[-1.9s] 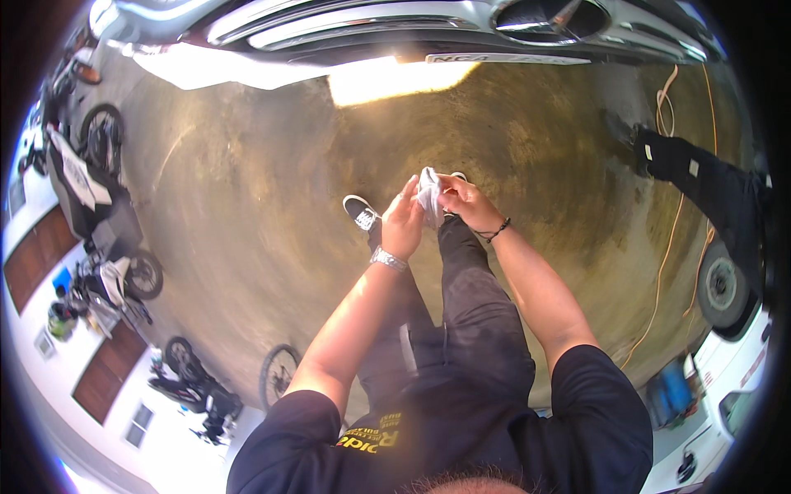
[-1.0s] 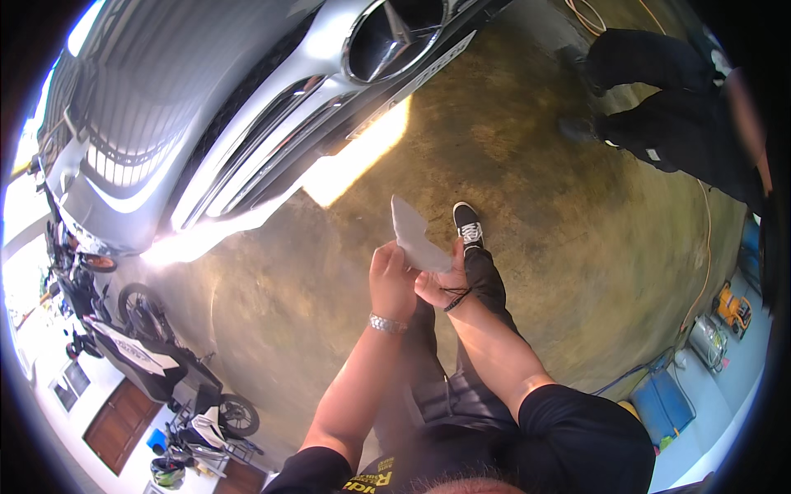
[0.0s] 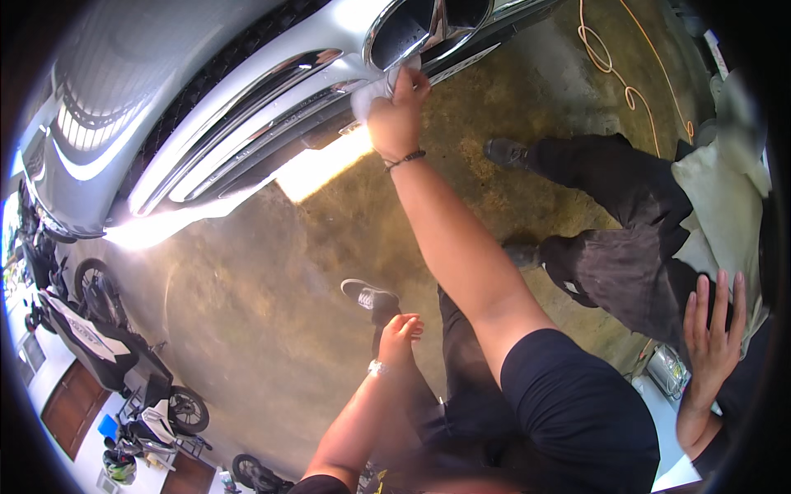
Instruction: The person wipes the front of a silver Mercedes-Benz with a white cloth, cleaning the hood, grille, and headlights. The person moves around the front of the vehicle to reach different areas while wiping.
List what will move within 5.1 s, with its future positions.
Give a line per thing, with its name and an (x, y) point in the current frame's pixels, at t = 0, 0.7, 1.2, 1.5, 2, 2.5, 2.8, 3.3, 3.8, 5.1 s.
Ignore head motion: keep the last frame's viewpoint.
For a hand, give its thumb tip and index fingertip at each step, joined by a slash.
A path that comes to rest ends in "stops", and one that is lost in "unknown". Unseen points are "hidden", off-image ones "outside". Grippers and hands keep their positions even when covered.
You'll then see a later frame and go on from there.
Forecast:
white cloth: (376, 93) (421, 37) (424, 99) (447, 24) (422, 30) (396, 81) (352, 81) (249, 163) (315, 120) (261, 184)
left hand: (413, 318)/(418, 316) (398, 324)/(405, 322) (428, 315)/(433, 313) (416, 319)/(421, 319) (415, 317)/(420, 316) (414, 308)/(419, 307) (405, 316)/(409, 315) (383, 329)/(387, 328) (391, 327)/(395, 326) (383, 319)/(386, 321)
right hand: (382, 96)/(397, 60) (381, 54)/(430, 27) (446, 88)/(432, 81) (445, 43)/(460, 15) (395, 61)/(406, 24) (386, 105)/(399, 71) (311, 99)/(333, 65) (254, 187)/(230, 174) (304, 144)/(295, 126) (277, 197)/(253, 188)

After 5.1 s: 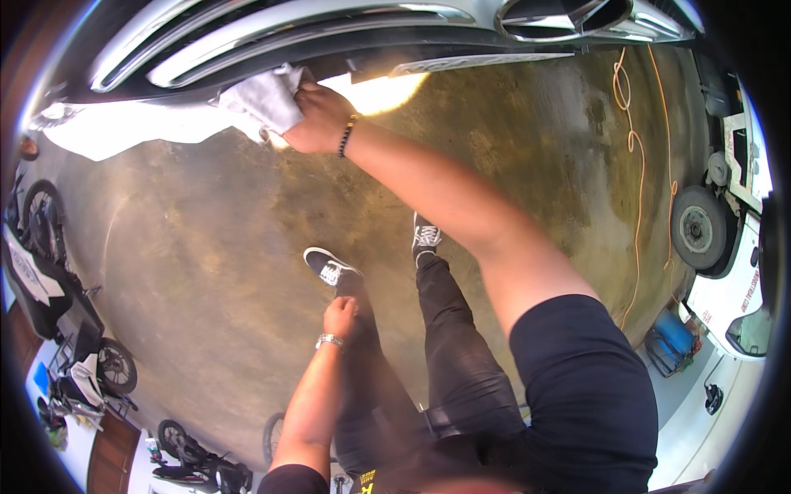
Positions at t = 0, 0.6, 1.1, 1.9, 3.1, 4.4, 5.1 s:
white cloth: (266, 101) (494, 55) (556, 57) (585, 66) (581, 44) (494, 65) (525, 61)
left hand: (352, 299)/(354, 302) (382, 291)/(379, 292) (367, 308)/(366, 311) (327, 318)/(327, 321) (378, 299)/(379, 301) (375, 311)/(375, 313) (362, 319)/(361, 321)
right hand: (281, 123)/(254, 104) (519, 64)/(509, 46) (536, 57)/(543, 56) (596, 51)/(611, 62) (572, 53)/(580, 44) (486, 65)/(496, 53) (526, 57)/(535, 50)

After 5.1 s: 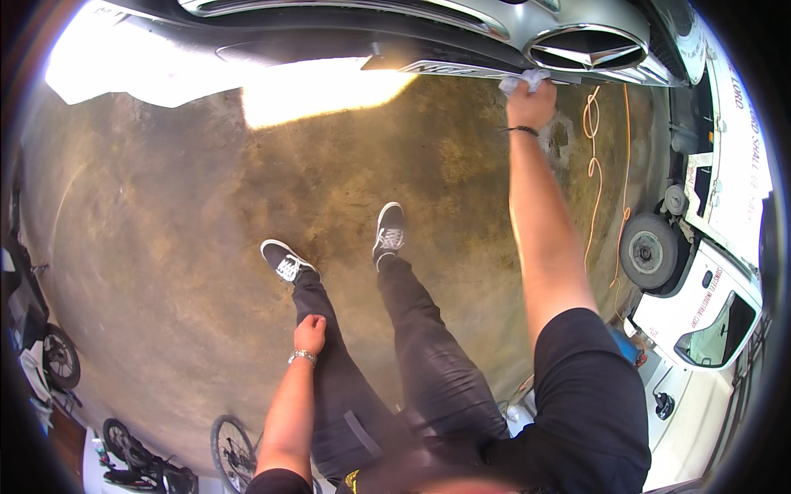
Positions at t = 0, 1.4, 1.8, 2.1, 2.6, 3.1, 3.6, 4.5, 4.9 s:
white cloth: (524, 82) (454, 98) (205, 34) (321, 21) (376, 189) hidden (357, 41) (184, 5) outside
left hand: (321, 318)/(320, 320) (361, 312)/(361, 311) (361, 308)/(361, 309) (362, 306)/(362, 307) (359, 282)/(362, 284) (344, 282)/(348, 283) (342, 282)/(348, 286) (346, 273)/(351, 275) (357, 273)/(361, 276)
right hand: (525, 78)/(535, 74) (447, 109)/(471, 99) (196, 59)/(211, 17) (337, 43)/(335, 17) (355, 134)/(358, 154) unknown

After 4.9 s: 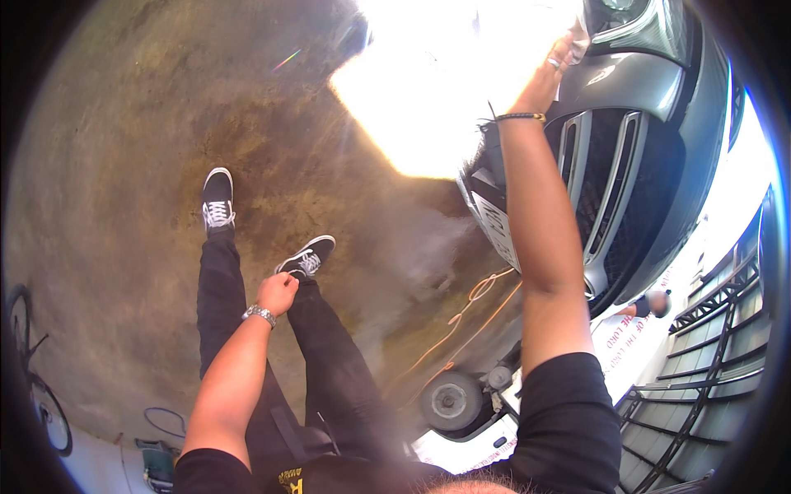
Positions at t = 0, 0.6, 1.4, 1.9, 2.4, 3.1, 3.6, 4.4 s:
white cloth: (572, 40) hidden hidden outside (534, 158) hidden hidden hidden
left hand: (295, 279)/(292, 282) (295, 277)/(291, 280) (293, 266)/(287, 275) (293, 137)/(286, 138) (513, 114)/(507, 108) outside unknown
right hand: (506, 45)/(527, 31) (448, 53)/(455, 42) (492, 22)/(502, 15) outside (536, 205)/(544, 151) unknown

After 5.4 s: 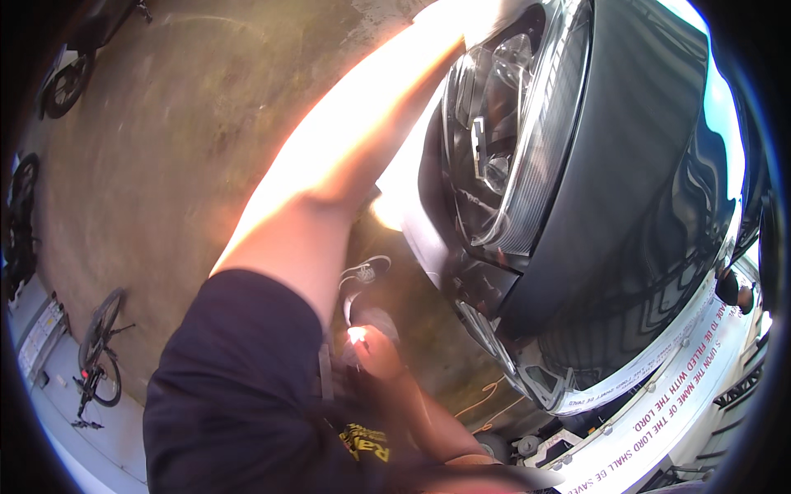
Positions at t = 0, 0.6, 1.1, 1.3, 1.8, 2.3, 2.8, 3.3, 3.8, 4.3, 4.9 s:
white cloth: (488, 17) (444, 272) (339, 94) (451, 23) (360, 131) (364, 75) (395, 69) (373, 146) (382, 91) (415, 231) (393, 140)
left hand: (496, 65)/(498, 46) (466, 275)/(473, 264) (382, 219)/(385, 203) (397, 190)/(399, 179) (400, 105)/(401, 105) (389, 50)/(395, 71) (417, 64)/(416, 61) (388, 142)/(381, 134) (392, 89)/(394, 85) (410, 211)/(409, 212) (404, 151)/(400, 141)
right hand: (357, 340)/(354, 331) (364, 352)/(362, 341) (364, 353)/(363, 345) (362, 343)/(360, 334) (350, 345)/(348, 340) (356, 331)/(354, 324) (349, 345)/(349, 340) (362, 342)/(364, 340) (377, 340)/(379, 333) (401, 345)/(403, 338) (402, 359)/(403, 356)

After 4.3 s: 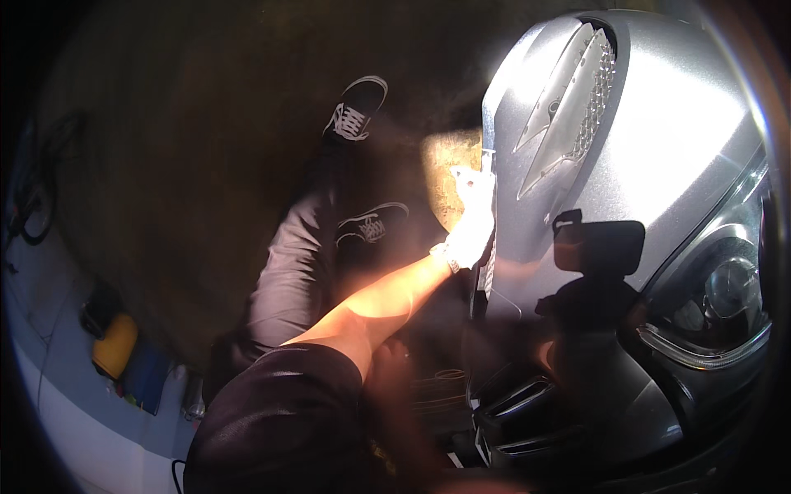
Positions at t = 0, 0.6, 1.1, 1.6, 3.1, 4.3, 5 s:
white cloth: (472, 216) (540, 84) (555, 36) (573, 59) (578, 76) (598, 47) (554, 124)
left hand: (483, 187)/(478, 186) (543, 109)/(546, 92) (571, 53)/(583, 31) (588, 101)/(597, 82) (583, 108)/(586, 103) (612, 80)/(613, 67) (566, 142)/(573, 132)
right hand: (367, 355)/(373, 346) (355, 366)/(358, 362) (366, 366)/(369, 361) (366, 363)/(370, 360) stops

